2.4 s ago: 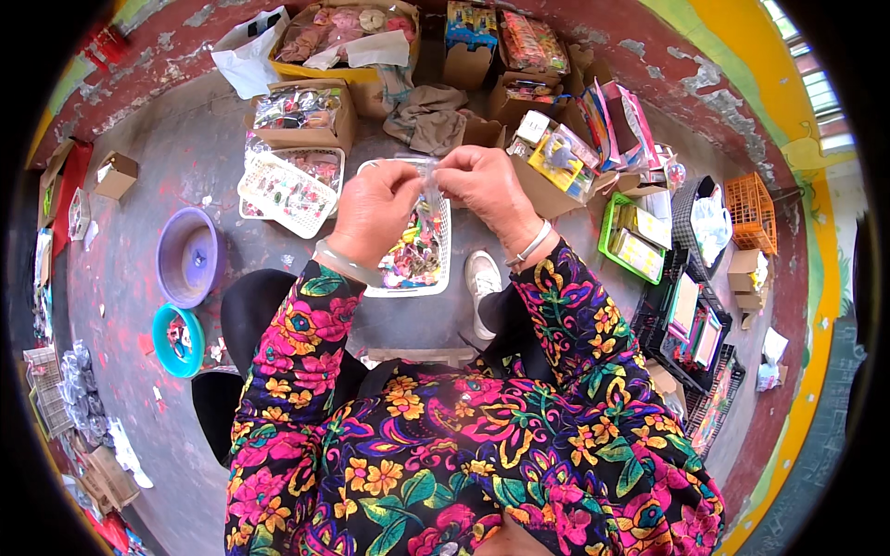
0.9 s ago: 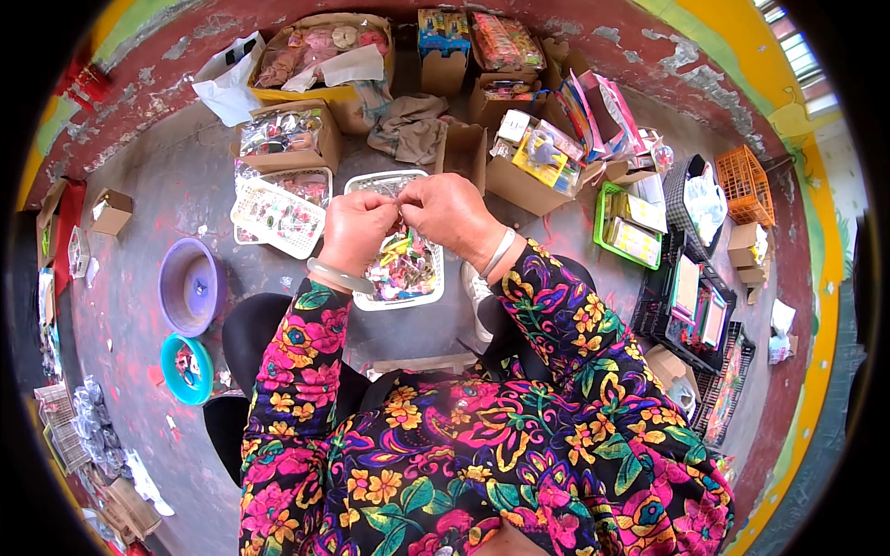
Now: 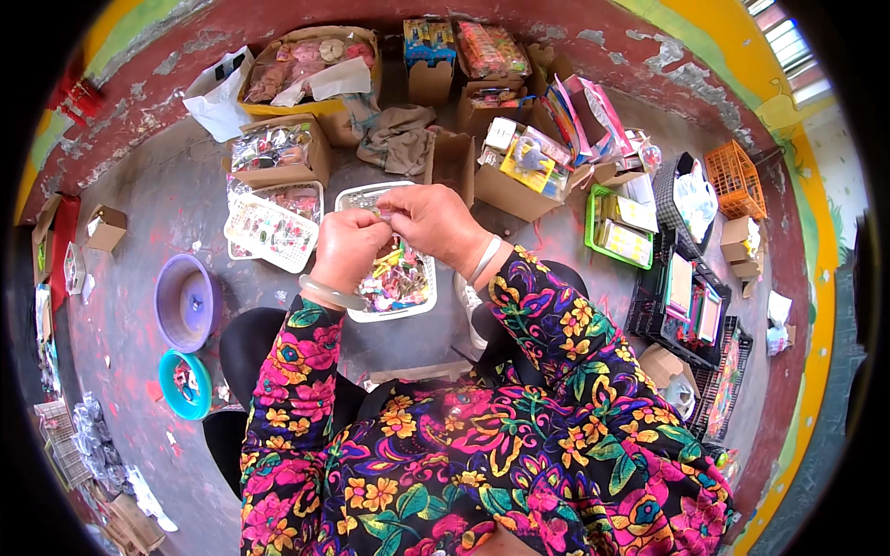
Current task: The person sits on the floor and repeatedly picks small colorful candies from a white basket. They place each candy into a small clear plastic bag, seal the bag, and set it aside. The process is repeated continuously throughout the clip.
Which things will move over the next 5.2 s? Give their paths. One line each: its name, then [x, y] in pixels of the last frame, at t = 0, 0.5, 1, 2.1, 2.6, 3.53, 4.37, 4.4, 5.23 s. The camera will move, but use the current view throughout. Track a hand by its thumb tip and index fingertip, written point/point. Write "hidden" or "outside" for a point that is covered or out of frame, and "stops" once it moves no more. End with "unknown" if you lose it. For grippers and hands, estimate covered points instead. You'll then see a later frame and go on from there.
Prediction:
small clear plastic bag: [385, 220] [385, 220] [403, 227] [374, 199] [317, 154] [332, 146] [375, 192] [376, 192] [388, 207]
small red and green candy: hidden hidden hidden hidden hidden [378, 226] [368, 189] [370, 189] [374, 198]
left hand: [385, 228]/[390, 234] [374, 213]/[379, 211] [396, 227]/[399, 229] [353, 203]/[354, 201] [291, 163]/[293, 161] [308, 159]/[311, 157] [357, 193]/[357, 191] [360, 194]/[359, 192] [369, 201]/[370, 201]
right hand: [392, 215]/[388, 212] [396, 214]/[394, 216] [406, 231]/[415, 224] [400, 174]/[395, 166] [412, 245]/[409, 245] [381, 217]/[382, 218] [387, 177]/[385, 176] [387, 182]/[385, 181] [393, 198]/[388, 192]

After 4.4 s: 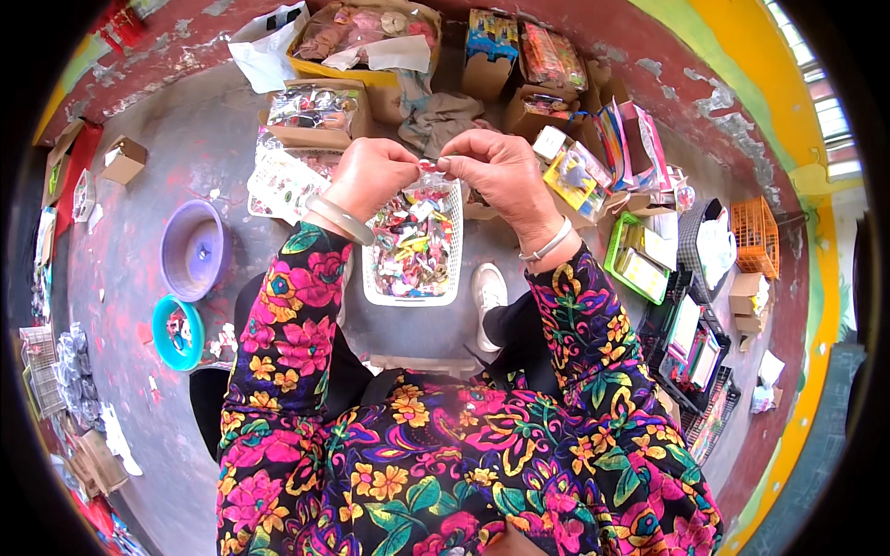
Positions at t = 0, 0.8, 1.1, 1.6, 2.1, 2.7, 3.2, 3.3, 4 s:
small clear plastic bag: [428, 172] [440, 189] [445, 195] [448, 187] [445, 183] [420, 171] [425, 168] stops
left hand: [412, 170]/[410, 168] [420, 180]/[420, 179] [431, 171]/[433, 180] [431, 160]/[438, 166] [424, 157]/[432, 163] [409, 142]/[418, 151] [420, 155]/[422, 158] [421, 158]/[422, 159] [420, 144]/[428, 150]
right hand: [449, 163]/[446, 162] [449, 182]/[445, 175] [452, 181]/[449, 172] [449, 166]/[446, 165] [453, 164]/[454, 164] [438, 167]/[436, 160] [438, 177]/[435, 172] [438, 177]/[435, 174] [444, 169]/[443, 158]

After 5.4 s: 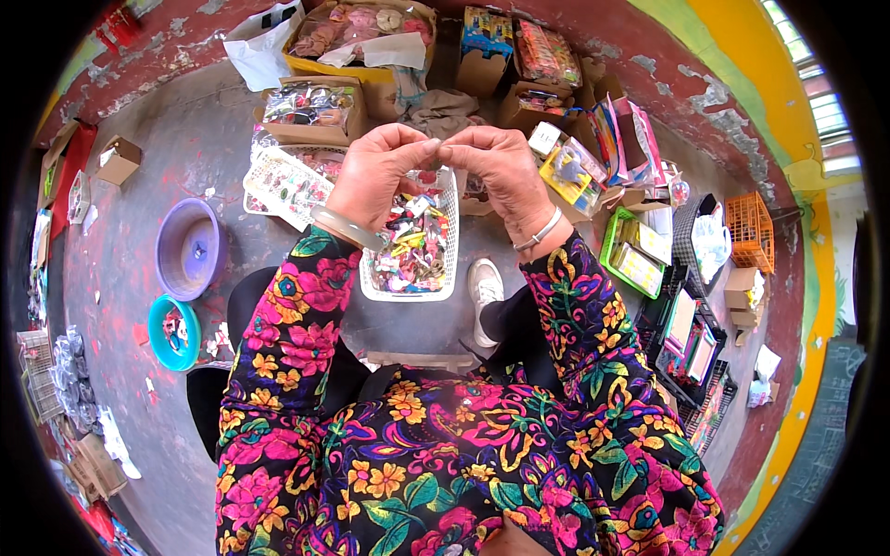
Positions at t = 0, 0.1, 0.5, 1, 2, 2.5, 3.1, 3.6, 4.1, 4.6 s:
small clear plastic bag: [438, 167] [438, 167] [441, 171] [446, 168] [445, 159] [447, 142] [452, 194] [431, 147] [434, 169] [433, 170]
small red and green candy: [431, 177] [431, 177] [434, 182] [436, 179] [438, 174] [434, 167] [462, 210] hidden hidden hidden
left hand: [429, 141]/[428, 142] [431, 143]/[430, 144] [430, 147]/[431, 152] [434, 152]/[438, 151] [421, 136]/[429, 144] [419, 136]/[426, 141] [434, 170]/[438, 175] [422, 148]/[430, 148] [429, 160]/[434, 163] [428, 167]/[431, 168]
right hand: [448, 152]/[444, 153] [448, 155]/[446, 157] [450, 159]/[446, 158] [455, 152]/[451, 145] [467, 129]/[453, 139] [475, 126]/[465, 126] [450, 163]/[449, 166] [441, 161]/[442, 154] [446, 164]/[442, 162] [444, 168]/[447, 165]

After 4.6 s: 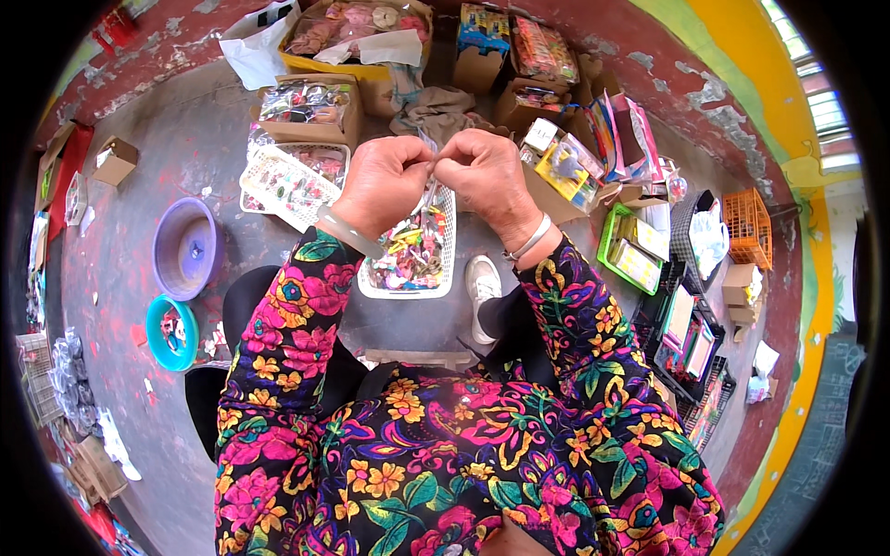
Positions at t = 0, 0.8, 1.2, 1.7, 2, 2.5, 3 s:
small clear plastic bag: [430, 167] [434, 142] [425, 147] [446, 173] [450, 175] [435, 161] [387, 107]
small red and green candy: hidden hidden hidden [457, 181] [453, 187] [431, 175] hidden
left hand: [425, 163]/[427, 165] [431, 154]/[433, 157] [418, 152]/[421, 157] [432, 157]/[439, 160] [435, 165]/[436, 167] [419, 145]/[423, 151] [366, 109]/[370, 106]
right hand: [441, 164]/[444, 161] [444, 157]/[451, 160] [435, 158]/[447, 162] [453, 144]/[447, 130] [450, 149]/[447, 148] [448, 139]/[444, 136] [427, 177]/[427, 173]

